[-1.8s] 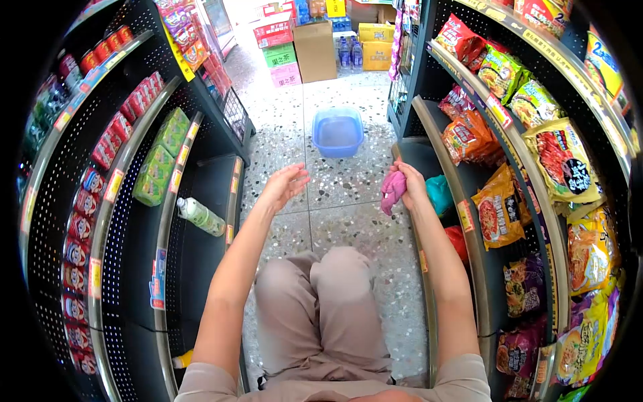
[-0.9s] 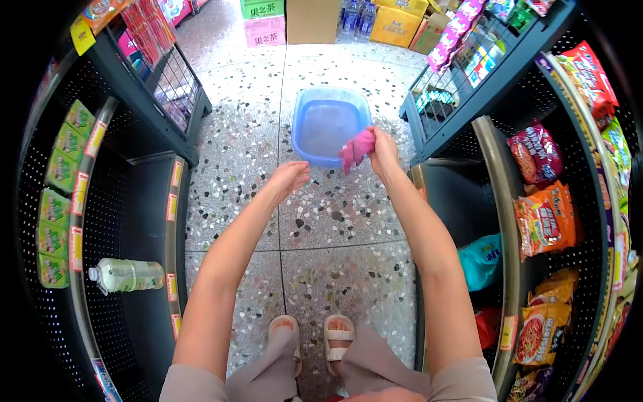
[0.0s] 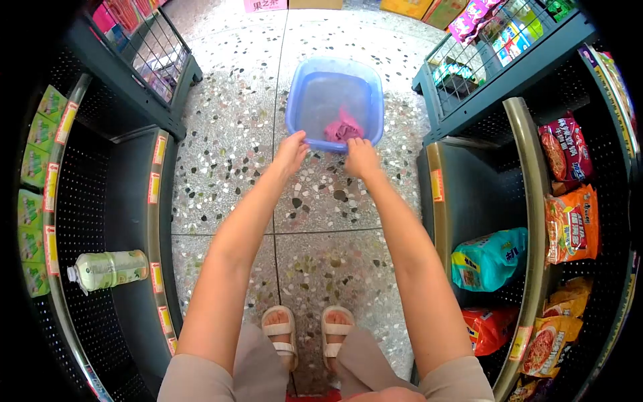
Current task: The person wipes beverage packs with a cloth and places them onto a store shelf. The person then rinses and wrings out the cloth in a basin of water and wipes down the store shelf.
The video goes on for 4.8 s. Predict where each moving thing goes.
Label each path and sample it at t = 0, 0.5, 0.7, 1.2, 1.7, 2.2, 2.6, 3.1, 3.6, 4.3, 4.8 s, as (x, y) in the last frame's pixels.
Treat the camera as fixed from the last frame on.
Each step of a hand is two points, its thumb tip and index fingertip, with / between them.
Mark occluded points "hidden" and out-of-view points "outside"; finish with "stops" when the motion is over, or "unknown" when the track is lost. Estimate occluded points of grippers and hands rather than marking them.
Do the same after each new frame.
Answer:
blue plastic basin: (335, 105) (333, 128) (333, 134) (329, 161) (328, 197) (322, 223) (320, 238) (321, 246) stops
left hand: (303, 131)/(306, 131) (296, 169)/(298, 162) (297, 178)/(299, 170) (293, 212)/(294, 201) (289, 250)/(292, 240) (283, 281)/(288, 273) (284, 297)/(288, 289) (280, 307)/(284, 303) (237, 332)/(247, 329) outside (290, 382)/(298, 366)
right hand: (351, 159)/(351, 146) (346, 199)/(347, 175) (345, 209)/(347, 182) (346, 246)/(345, 216) (345, 283)/(341, 254) (343, 307)/(336, 278) (342, 318)/(336, 293) (337, 322)/(334, 296) (387, 332)/(382, 309) outside/(341, 385) (299, 352)/(295, 344)

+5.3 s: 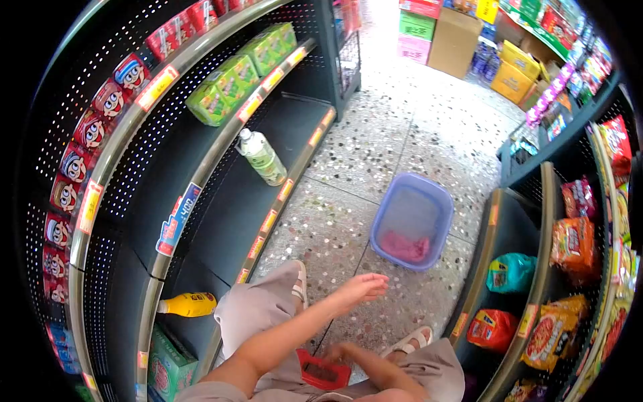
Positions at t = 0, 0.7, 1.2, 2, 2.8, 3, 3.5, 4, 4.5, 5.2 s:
blue plastic basin: (412, 221) (412, 221) (412, 221) (412, 221) (412, 221) (412, 221) (413, 222) (410, 228) (395, 255) (375, 277)
red plastic stool: (323, 371) (295, 386) (310, 391) stops
left hand: (382, 280)/(387, 280) (347, 318)/(354, 316) (345, 349)/(358, 341) outside (358, 303)/(363, 299) (373, 277)/(376, 274) (375, 267)/(381, 247) (367, 270)/(376, 254) (341, 294)/(352, 275) (330, 290)/(338, 296)
right hand: (328, 353)/(325, 349) (307, 367)/(309, 362) (333, 355)/(338, 352) (337, 367)/(340, 360) (381, 309)/(383, 299) (391, 288)/(395, 276) (400, 275)/(407, 260) (396, 282)/(402, 267) (365, 310)/(376, 293) (321, 319)/(335, 302)

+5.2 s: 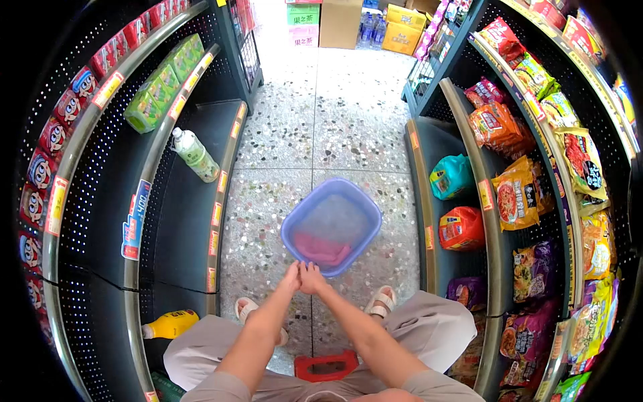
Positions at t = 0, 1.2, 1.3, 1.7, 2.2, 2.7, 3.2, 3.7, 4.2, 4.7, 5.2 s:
pink cloth: (321, 249) (298, 243) (300, 245) (311, 232) (321, 235) (320, 226) (316, 222) (314, 224) (311, 227) (298, 223) (275, 247)
blue plastic basin: (331, 227) (316, 230) stops
left hand: (296, 258)/(306, 262) (265, 235)/(263, 238) (272, 230)/(268, 230) (304, 218)/(314, 220) (320, 214)/(328, 221) (336, 229)/(334, 228) (327, 229)/(322, 228) (324, 235)/(316, 232) (316, 227)/(316, 228) (279, 217)/(282, 216) (255, 245)/(254, 232)
right hand: (299, 283)/(304, 263) (307, 251)/(309, 250) (307, 245)/(309, 241) (305, 233)/(310, 226) (324, 214)/(319, 210) (316, 203)/(315, 214) (317, 197)/(319, 212) (320, 207)/(318, 219) (312, 221)/(308, 218) (315, 246)/(314, 239) (264, 247)/(266, 250)

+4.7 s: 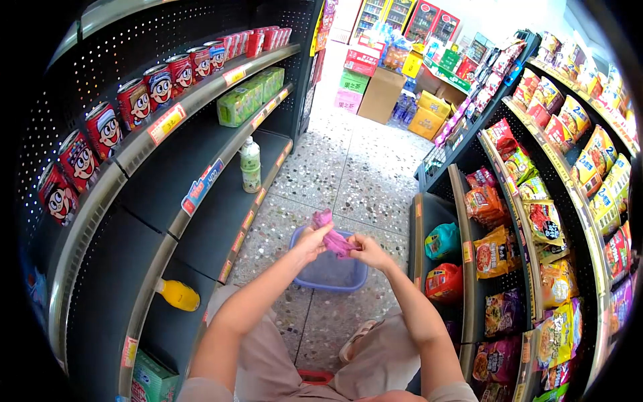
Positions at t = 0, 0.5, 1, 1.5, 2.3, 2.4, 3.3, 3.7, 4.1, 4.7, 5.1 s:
pink cloth: (333, 237) (309, 245) (290, 235) (286, 223) (261, 219) (256, 216) (234, 228) (218, 223) (246, 253) (212, 292) (197, 308)
left hand: (330, 223)/(329, 225) (314, 233)/(310, 227) (276, 232)/(275, 227) (268, 219)/(268, 221) (261, 216)/(269, 216) (255, 209)/(266, 208) (217, 207)/(239, 200) (203, 214)/(210, 212) (246, 217)/(251, 214) (180, 279)/(183, 269) (173, 297)/(174, 284)
right hand: (346, 252)/(346, 247) (318, 237)/(317, 240) (315, 217)/(311, 220) (293, 211)/(294, 206) (252, 203)/(249, 219) (253, 203)/(253, 219) (236, 199)/(232, 205) (221, 204)/(219, 197) (252, 229)/(246, 219) (224, 267)/(213, 270) (181, 286)/(169, 287)

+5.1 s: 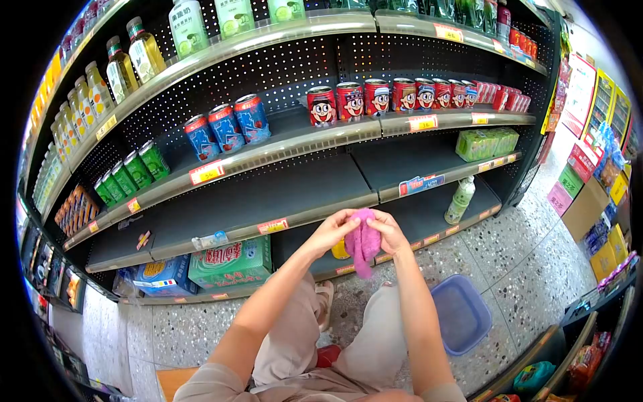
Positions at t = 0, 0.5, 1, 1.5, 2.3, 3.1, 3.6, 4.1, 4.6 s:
pink cloth: (363, 240) (348, 232) (344, 199) (351, 196) (353, 196) (348, 209) (355, 202) (347, 193) (340, 201)
left hand: (357, 219)/(362, 216) (339, 210)/(346, 212) (332, 197)/(337, 186) (326, 193)/(327, 178) (334, 207)/(335, 182) (328, 195)/(328, 203) (353, 194)/(356, 200) (335, 181)/(343, 182) (334, 185)/(338, 189)
right hand: (368, 219)/(359, 214) (355, 208)/(352, 211) (365, 184)/(361, 179) (374, 184)/(378, 173) (379, 191)/(383, 181) (378, 193)/(377, 192) (354, 197)/(357, 193) (357, 188)/(364, 181) (351, 198)/(352, 196)

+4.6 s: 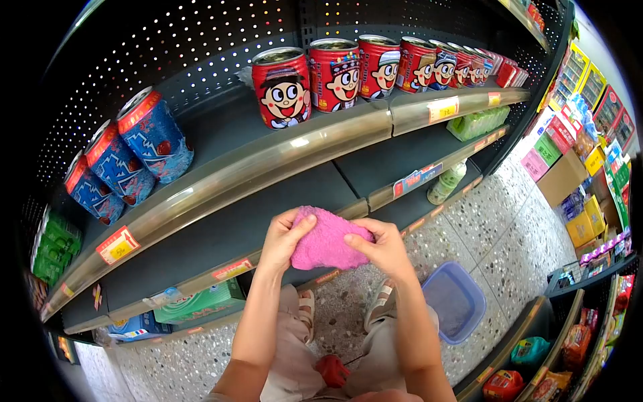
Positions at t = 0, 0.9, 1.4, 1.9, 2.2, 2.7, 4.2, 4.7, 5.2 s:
pink cloth: (328, 241) (312, 242) (293, 207) (315, 204) (315, 203) (326, 196) (331, 192) (324, 196) (319, 201)
left hand: (315, 217)/(320, 219) (303, 214)/(319, 211) (297, 194)/(297, 180) (329, 207)/(340, 198) (331, 210)/(344, 204) (347, 205)/(360, 199) (341, 197)/(352, 192) (340, 198)/(351, 193) (328, 205)/(340, 201)
right hand: (346, 237)/(344, 229) (325, 226)/(317, 235) (322, 230)/(326, 225) (337, 243)/(339, 236) (326, 238)/(327, 239) (327, 236)/(328, 238) (312, 225)/(318, 231) (312, 230)/(317, 236) (304, 270)/(303, 271)

